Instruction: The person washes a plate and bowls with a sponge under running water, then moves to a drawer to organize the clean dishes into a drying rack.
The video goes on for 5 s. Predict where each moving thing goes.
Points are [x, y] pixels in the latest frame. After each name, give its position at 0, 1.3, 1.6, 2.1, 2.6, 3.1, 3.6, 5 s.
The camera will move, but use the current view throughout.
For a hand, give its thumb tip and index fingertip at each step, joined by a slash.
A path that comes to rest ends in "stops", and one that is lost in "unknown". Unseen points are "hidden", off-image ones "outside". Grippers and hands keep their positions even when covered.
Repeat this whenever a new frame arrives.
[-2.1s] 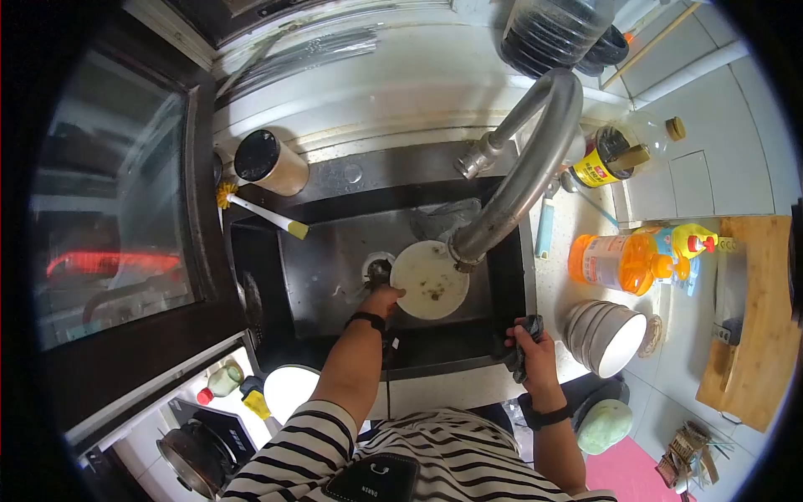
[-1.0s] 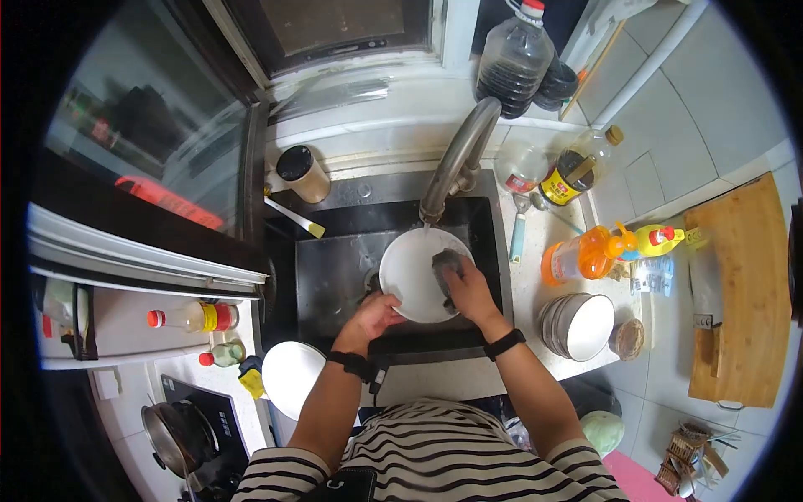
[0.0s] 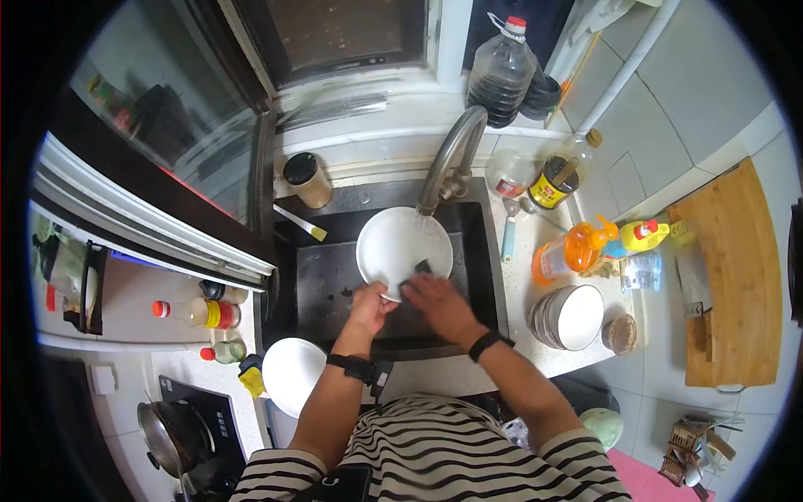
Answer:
white plate with floral print: [404, 254] [410, 262] [399, 264] [399, 277] [392, 254] [394, 259] [405, 270] [397, 257]
dark gray scouring cloth: [418, 276] [397, 300] [426, 279] [432, 272] [414, 284] [434, 272] [443, 242] [448, 281]
left hand: [383, 289]/[384, 282] [380, 281]/[387, 280] [370, 274]/[378, 270] [369, 286]/[371, 277] [375, 281]/[375, 268] [373, 287]/[376, 273] [371, 293]/[379, 281] [371, 270]/[380, 261]
right hand: [429, 307]/[412, 287] [406, 316]/[390, 297] [437, 304]/[420, 287] [433, 301]/[424, 272] [407, 300]/[413, 283] [426, 279]/[440, 260] [438, 253]/[440, 241] [456, 290]/[445, 260]

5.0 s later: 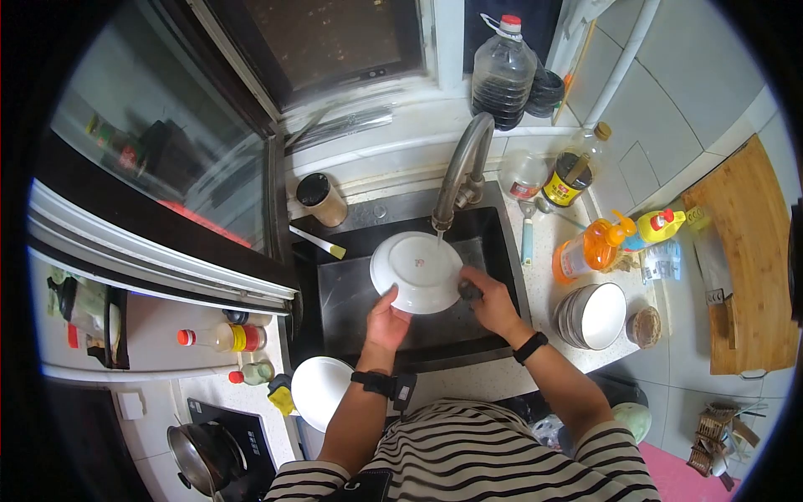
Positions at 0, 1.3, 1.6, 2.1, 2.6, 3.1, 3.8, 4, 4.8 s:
white plate with floral print: [418, 271] [431, 245] [447, 262] [459, 273] [433, 278] [447, 276] [431, 290] [436, 292] [414, 297]
dark gray scouring cloth: [469, 291] [448, 264] [501, 252] [452, 254] [473, 264] [488, 251] [449, 293] [434, 283] [432, 274]
left hand: [393, 286]/[401, 275] [410, 259]/[424, 251] [415, 274]/[426, 267] [426, 301]/[432, 295] [409, 299]/[417, 285] [405, 287]/[418, 288] [398, 305]/[406, 294] [400, 305]/[408, 295] [388, 309]/[383, 292]
right hand: [478, 299]/[465, 271] [449, 303]/[437, 275] [490, 252]/[492, 240] [424, 313]/[414, 282] [466, 250]/[461, 252] [474, 248]/[478, 245] [435, 302]/[440, 294] [428, 283]/[431, 266] [421, 253]/[426, 255]

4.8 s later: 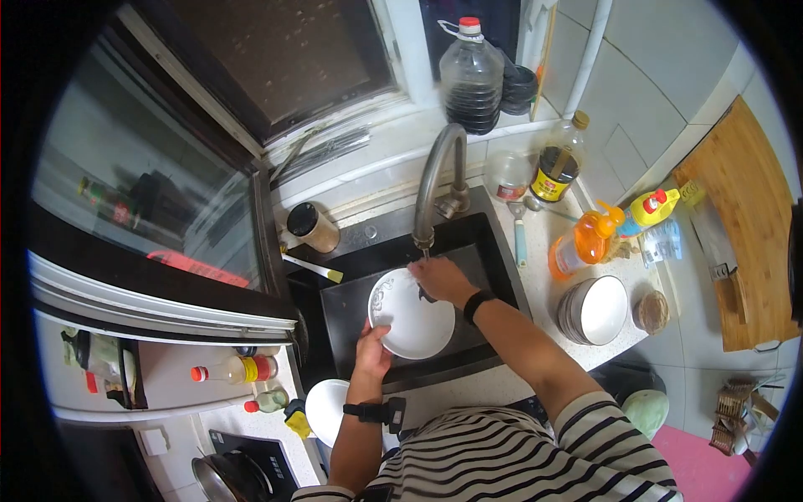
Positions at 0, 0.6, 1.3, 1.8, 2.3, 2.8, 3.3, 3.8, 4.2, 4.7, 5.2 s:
white plate with floral print: [412, 314] [391, 324] [375, 333] [390, 336] [399, 336] [415, 332] [411, 331] [404, 325] [370, 324] [348, 342] [317, 407]
dark gray scouring cloth: [425, 289] [446, 293] [470, 299] [474, 301] [471, 301] [381, 331] [390, 346] [420, 312] [484, 331] [530, 337] [531, 338]
left hand: [387, 328]/[381, 312] [367, 345]/[361, 327] [357, 354]/[349, 332] [371, 366]/[364, 345] [379, 365]/[370, 340] [389, 362]/[383, 338] [389, 367]/[379, 335] [390, 358]/[378, 323] [358, 354]/[346, 328] [329, 366]/[321, 350] [298, 434]/[302, 422]
right hand: [412, 271]/[418, 271] [428, 216]/[434, 201] [470, 283]/[467, 286] [475, 280]/[473, 282] [470, 282]/[475, 279] [398, 356]/[383, 344] [410, 367]/[396, 363] [431, 333]/[426, 324] [496, 335]/[487, 328] [529, 367]/[530, 348] [505, 378]/[501, 359]

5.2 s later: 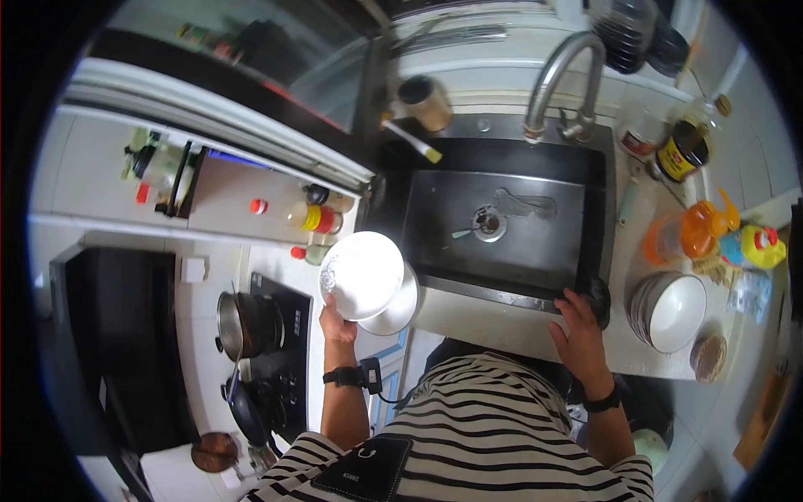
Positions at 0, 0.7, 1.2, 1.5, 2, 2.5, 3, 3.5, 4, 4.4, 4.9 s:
white plate with floral print: [361, 276] [370, 291] [362, 301] [381, 291] [376, 295] [376, 295] [376, 295] [376, 295] [387, 280] [388, 280] [395, 279]
white drawer with wire dish rack: hidden hidden [359, 434] [359, 434] [359, 434] [366, 443] [363, 443] [378, 441] [392, 451] [399, 451] [400, 452]
left hand: [329, 294]/[339, 284] [333, 300]/[344, 296] [342, 313]/[337, 301] [336, 375]/[343, 374] [343, 464]/[348, 461] [329, 484]/[339, 468] [330, 483]/[336, 469] [350, 479]/[360, 476] [373, 485]/[379, 486] [385, 491]/[390, 490] [383, 495]/[390, 494]
right hand: [555, 326]/[561, 303] [476, 339]/[479, 321] [404, 297]/[418, 281] [409, 288]/[418, 268] [427, 263]/[435, 246] [393, 351]/[395, 335] [378, 376]/[380, 362] [416, 333]/[427, 336] [415, 295]/[423, 302] [415, 294]/[425, 303] [406, 283]/[418, 276]

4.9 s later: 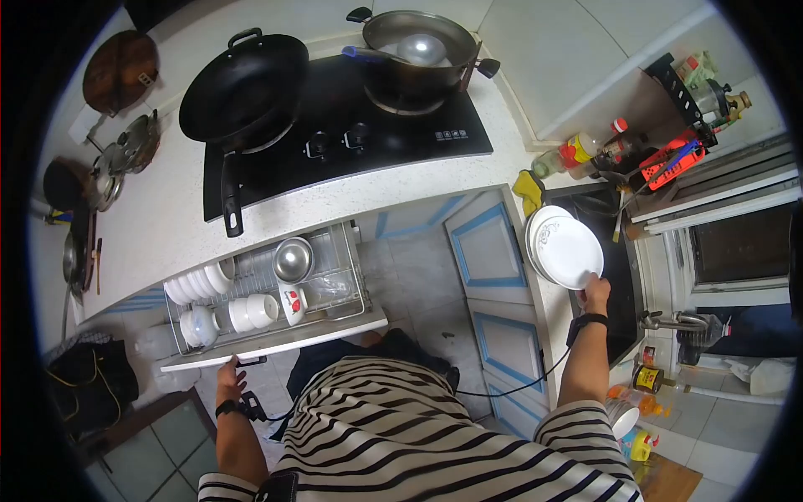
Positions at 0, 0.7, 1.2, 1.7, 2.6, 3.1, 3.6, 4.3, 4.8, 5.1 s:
white plate with floral print: [570, 252] [525, 256] [257, 291] [232, 280] stops
plain white plate: [541, 235] [541, 235] [541, 235] [541, 235] [541, 235] [553, 241] [557, 246] [590, 254] [314, 300] [243, 283]
left hand: [234, 357]/[235, 360] [196, 363]/[188, 363] [173, 384]/[171, 383] [176, 410]/[172, 409] [174, 393]/[172, 391] [191, 351]/[185, 346] [200, 355]/[193, 352] [196, 337]/[188, 333] [190, 339]/[186, 333] [168, 358]/[166, 352]
right hand: [592, 273]/[590, 276] [562, 276]/[567, 260] [262, 290]/[268, 286] [227, 271]/[235, 260] [233, 291]/[240, 286] [546, 259]/[539, 264] [564, 282]/[564, 289] [626, 267]/[635, 262] [349, 301]/[359, 285] [252, 285]/[269, 273]

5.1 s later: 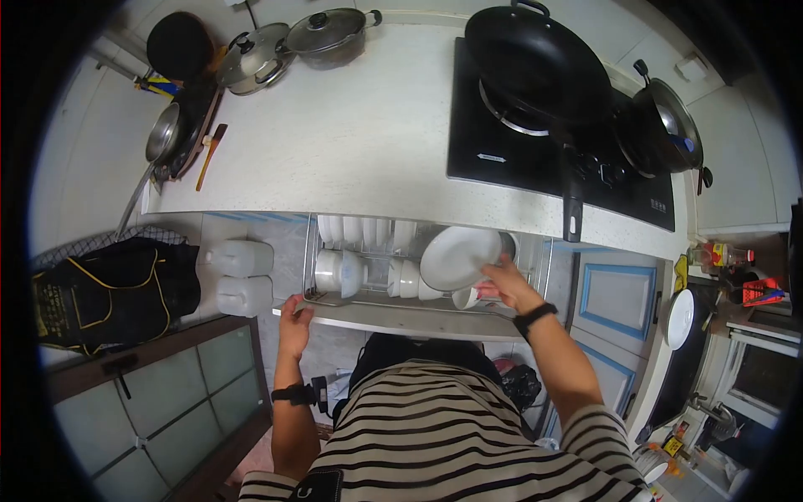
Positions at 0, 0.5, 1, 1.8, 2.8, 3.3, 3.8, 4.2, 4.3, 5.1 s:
plain white plate: [460, 259] [425, 240] [421, 238] hidden hidden hidden hidden hidden hidden hidden
small white patterned plate: [680, 319] [680, 319] [680, 319] [685, 320] [628, 320] [455, 254] [432, 239] [429, 239] [429, 239] hidden
left hand: [310, 309]/[305, 298] [275, 347]/[269, 341] [279, 343]/[274, 335] [466, 256]/[453, 250] [414, 259]/[415, 256] [316, 289]/[322, 284] [283, 311]/[288, 307] [291, 312]/[288, 307] [292, 315]/[286, 311] [313, 294]/[316, 299]
right hand: [481, 268]/[489, 258] [430, 230]/[442, 237] [419, 230]/[426, 229] [677, 338]/[667, 336] [641, 346]/[639, 339] [470, 254]/[481, 246] [436, 226]/[439, 222] [422, 228]/[433, 227] [432, 234]/[441, 237] [519, 331]/[512, 338]

